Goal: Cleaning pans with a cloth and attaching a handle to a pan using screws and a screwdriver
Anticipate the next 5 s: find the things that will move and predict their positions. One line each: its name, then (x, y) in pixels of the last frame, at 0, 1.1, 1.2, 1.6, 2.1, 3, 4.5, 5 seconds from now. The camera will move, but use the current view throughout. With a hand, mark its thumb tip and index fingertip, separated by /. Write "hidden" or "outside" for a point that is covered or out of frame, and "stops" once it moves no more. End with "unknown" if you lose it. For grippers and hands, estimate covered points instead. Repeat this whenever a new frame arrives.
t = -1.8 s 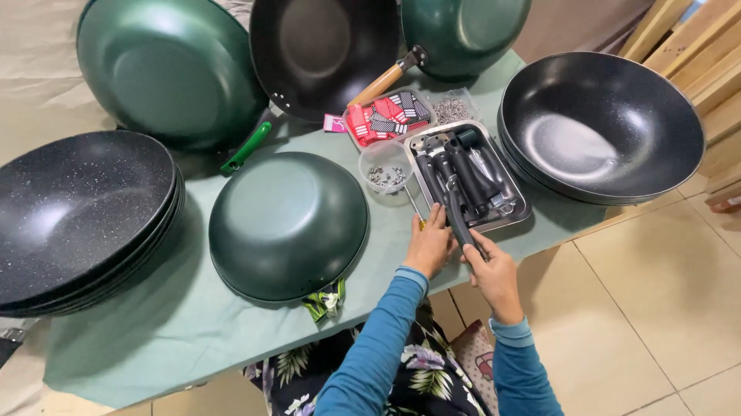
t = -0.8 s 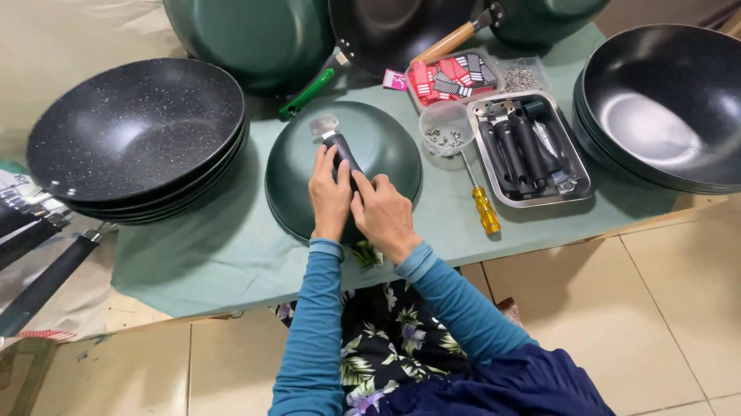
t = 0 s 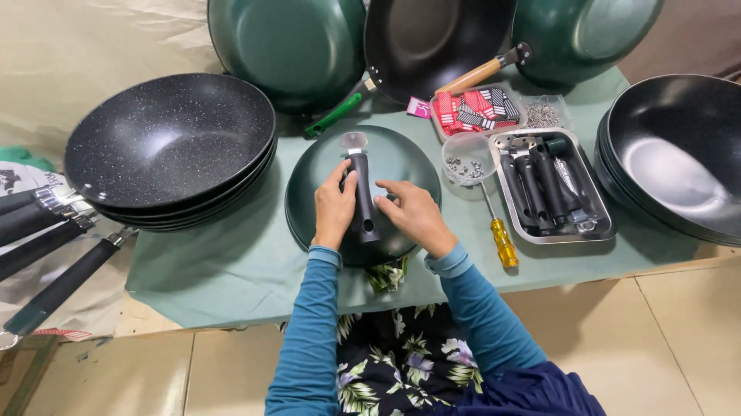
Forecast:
left hand: (353, 174)/(349, 160) (469, 184)/(474, 170) (467, 193)/(470, 180) (463, 197)/(462, 180) (465, 193)/(463, 179) (454, 175)/(454, 164) (464, 153)/(465, 140) (464, 155)/(463, 142)
right hand: (377, 198)/(377, 184) (472, 184)/(465, 172) (488, 172)/(480, 163) (458, 174)/(451, 161) (457, 173)/(446, 170) (452, 173)/(453, 170) (482, 140)/(475, 137) (483, 141)/(475, 140)

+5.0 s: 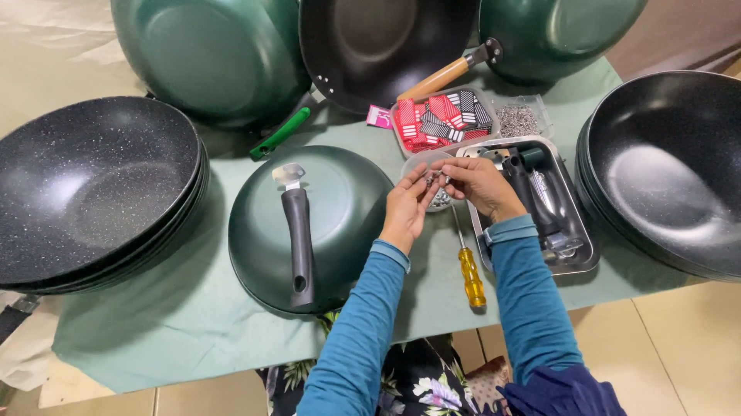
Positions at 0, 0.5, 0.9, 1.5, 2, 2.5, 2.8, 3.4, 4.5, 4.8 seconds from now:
black pan handle with metal bracket: (299, 235) (299, 235) (299, 235) (299, 235) (299, 235) (299, 235) (299, 235) (300, 245) (380, 350) (384, 376)
small dark green pan: (311, 229) (311, 229) (311, 229) (311, 229) (311, 229) (311, 229) (311, 229) (311, 229) (312, 223) (303, 243)
small metal screw and nut: (442, 178) (440, 176) hidden hidden hidden (385, 219) (357, 250) hidden hidden hidden
left hand: (425, 181)/(425, 164) (421, 180)/(420, 162) (413, 179)/(411, 155) (409, 179)/(408, 159) (420, 203)/(420, 181) (360, 316)/(364, 297) (296, 330)/(303, 309) (294, 317)/(292, 292) (300, 321)/(300, 306) (301, 342)/(296, 330)
right hand: (443, 169)/(435, 166) (443, 173)/(433, 161) (439, 174)/(434, 167) (432, 188)/(429, 189) (420, 180)/(418, 175) (383, 213)/(381, 203) (354, 240)/(346, 229) (322, 273)/(309, 279) (371, 378)/(358, 384) (373, 415)/outside

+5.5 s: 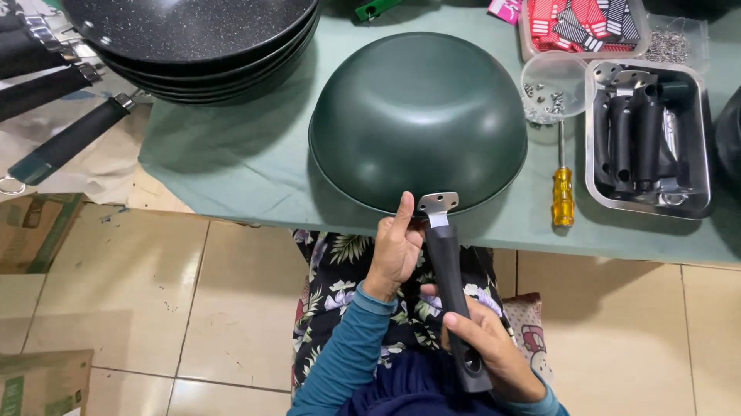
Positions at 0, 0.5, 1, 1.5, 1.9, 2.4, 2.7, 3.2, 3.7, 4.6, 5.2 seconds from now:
black pan handle with metal bracket: (450, 289) (455, 287) (456, 287) (453, 289) (449, 289) (446, 289) (446, 289) (440, 288) (435, 287) (429, 285) (437, 281)
small metal screw and nut: hidden hidden hidden hidden hidden hidden hidden hidden hidden (496, 239) (495, 220)
left hand: (408, 194)/(438, 208) (424, 199)/(438, 200) (428, 197)/(441, 199) (431, 202)/(440, 203) (434, 203)/(437, 198) (432, 203)/(436, 203) (433, 201)/(435, 197) (429, 201)/(431, 200) (425, 198)/(431, 206) (424, 198)/(424, 197) (429, 191)/(430, 189)
right hand: (445, 312)/(423, 287) (458, 309)/(441, 314) (459, 308)/(435, 284) (456, 305)/(433, 295) (451, 307)/(428, 293) (449, 305)/(426, 288) (448, 307)/(426, 293) (446, 309)/(423, 286) (449, 307)/(429, 276) (504, 245)/(498, 204) (508, 203)/(487, 200)

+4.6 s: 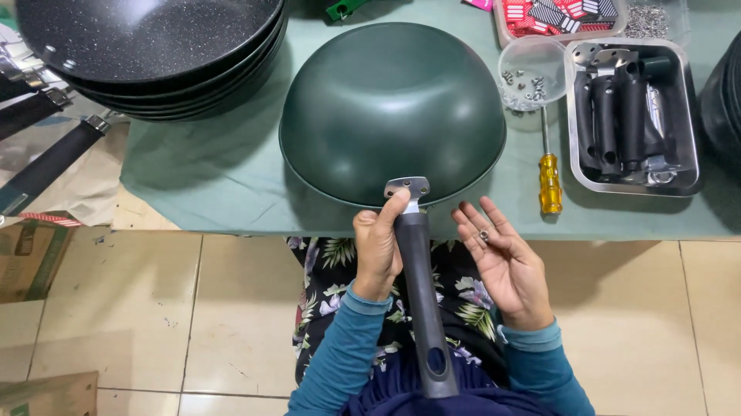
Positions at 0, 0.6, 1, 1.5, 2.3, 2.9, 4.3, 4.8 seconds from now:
small metal screw and nut: (483, 236) (483, 215) hidden hidden hidden hidden hidden hidden
left hand: (407, 200)/(407, 198) (411, 192)/(411, 191) (409, 193)/(410, 195) (413, 193)/(414, 193) (408, 186)/(402, 181) (403, 183)/(392, 178) (406, 186)/(403, 185) (405, 187)/(402, 185)
right hand: (491, 242)/(483, 200) (495, 196)/(473, 195) (456, 204)/(460, 196) (435, 193)/(434, 188) (418, 185)/(414, 166) (448, 191)/(442, 177) (446, 189)/(436, 173) (440, 177)/(430, 160)

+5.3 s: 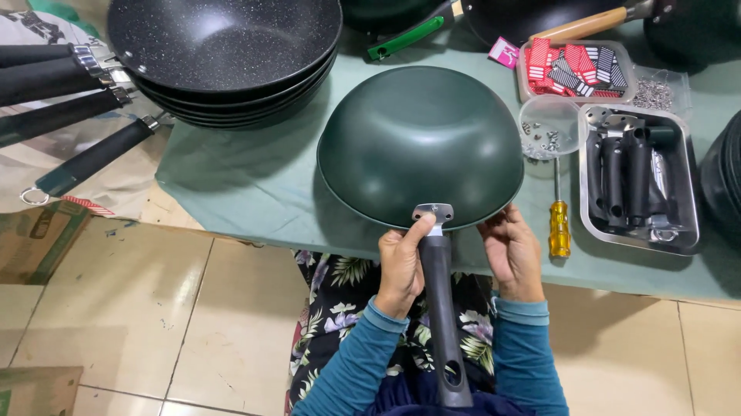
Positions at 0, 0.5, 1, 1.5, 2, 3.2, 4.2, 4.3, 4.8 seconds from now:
small metal screw and nut: hidden hidden (474, 222) (430, 213) hidden hidden (436, 211) stops
right hand: (491, 230)/(497, 193) (529, 232)/(522, 220) (480, 227)/(476, 209) (442, 211)/(436, 199) (439, 208)/(429, 201) (445, 209)/(434, 208) (463, 211)/(438, 206) (470, 211)/(446, 211) (474, 211)/(449, 221)

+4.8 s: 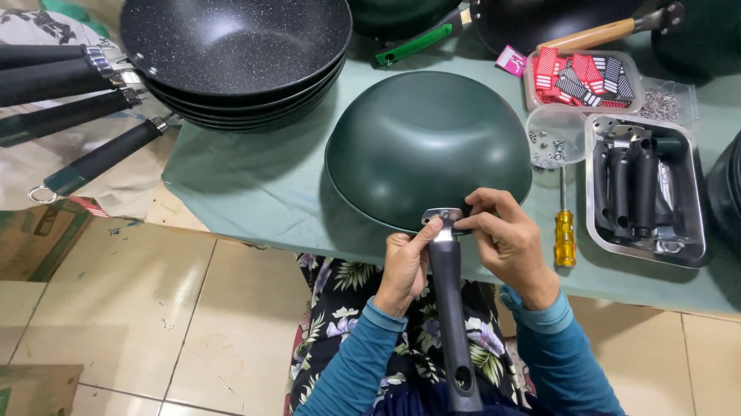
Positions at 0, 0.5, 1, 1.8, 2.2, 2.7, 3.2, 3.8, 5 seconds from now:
right hand: (481, 216)/(456, 225) (486, 213)/(452, 203) (482, 218)/(454, 226) (485, 215)/(451, 203) (482, 216)/(450, 212) (479, 216)/(452, 216) (475, 216)/(451, 216) (474, 215)/(451, 216) (443, 217)/(447, 216)

